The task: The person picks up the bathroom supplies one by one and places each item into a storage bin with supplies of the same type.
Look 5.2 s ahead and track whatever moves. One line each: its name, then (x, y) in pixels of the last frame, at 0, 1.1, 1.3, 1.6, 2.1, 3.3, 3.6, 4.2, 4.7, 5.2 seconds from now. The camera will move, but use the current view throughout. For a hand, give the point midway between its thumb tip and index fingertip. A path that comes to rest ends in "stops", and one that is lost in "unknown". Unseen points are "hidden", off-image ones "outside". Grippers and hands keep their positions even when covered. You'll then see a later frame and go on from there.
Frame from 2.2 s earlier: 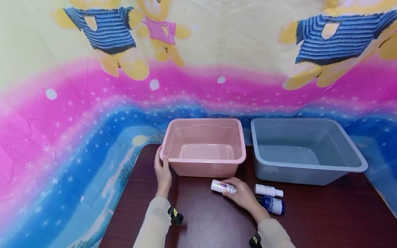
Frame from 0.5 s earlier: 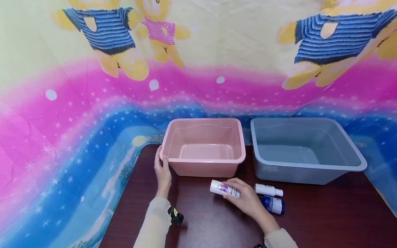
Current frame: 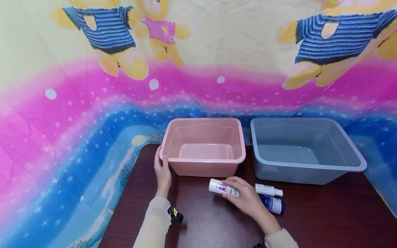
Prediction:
white bottle with purple label and gold cap: (224, 189) (223, 183) (223, 182) (223, 181) (224, 177) (222, 172) (220, 170) (219, 166) (219, 162) (220, 160)
right hand: (224, 190) (224, 185) (224, 184) (224, 182) (224, 179) (222, 173) (221, 171) (220, 167) (220, 164) (221, 161)

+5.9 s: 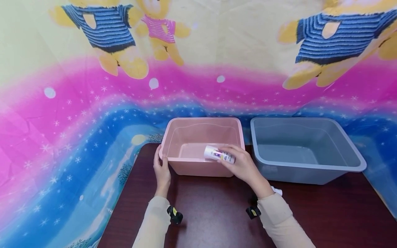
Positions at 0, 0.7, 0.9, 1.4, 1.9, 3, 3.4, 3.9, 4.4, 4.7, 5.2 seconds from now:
white bottle with purple label and gold cap: (220, 155) (218, 152) (217, 152) (217, 152) (216, 149) (214, 142) (213, 142) (213, 141) (212, 139) stops
right hand: (220, 156) (219, 152) (218, 153) (218, 152) (218, 150) (216, 143) (215, 142) (214, 140) (213, 139) stops

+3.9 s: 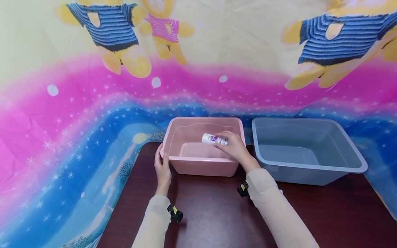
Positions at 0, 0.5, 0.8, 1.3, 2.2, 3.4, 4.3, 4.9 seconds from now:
white bottle with purple label and gold cap: (215, 141) (214, 139) (214, 138) (215, 137) (215, 137) (218, 150) stops
right hand: (216, 140) (215, 139) (215, 138) (216, 136) (217, 136) (217, 133) (222, 132) (229, 134)

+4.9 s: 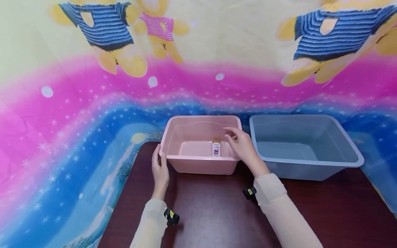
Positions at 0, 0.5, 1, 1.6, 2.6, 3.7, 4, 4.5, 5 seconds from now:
left hand: (162, 149) (160, 156) (160, 161) (163, 168) (181, 179) (202, 184) (206, 184) (214, 187) (221, 186)
right hand: (226, 132) (234, 138) (242, 144) (255, 158) (269, 174) (277, 185) (281, 190) (284, 194) (288, 196)

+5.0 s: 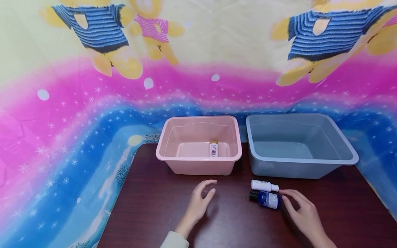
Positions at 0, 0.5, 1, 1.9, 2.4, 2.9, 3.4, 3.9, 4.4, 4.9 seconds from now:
left hand: (218, 186) (226, 188) (232, 186) (242, 182) (245, 179) (252, 171) (256, 166) (259, 161) (259, 158) (260, 162)
right hand: (285, 195) (292, 194) (299, 195) (296, 196) (292, 198) (287, 199) (287, 200) (285, 201) (283, 202) (282, 204)

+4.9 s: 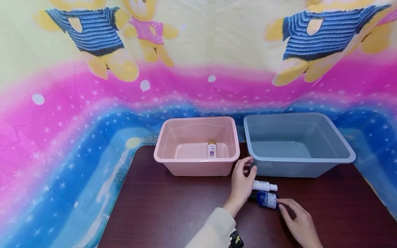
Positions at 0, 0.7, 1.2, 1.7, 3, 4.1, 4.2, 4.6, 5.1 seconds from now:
left hand: (258, 162) (262, 150) (260, 147) (258, 148) (259, 153) unknown
right hand: (281, 203) (281, 203) (282, 205) (279, 203) (271, 197) (263, 198) stops

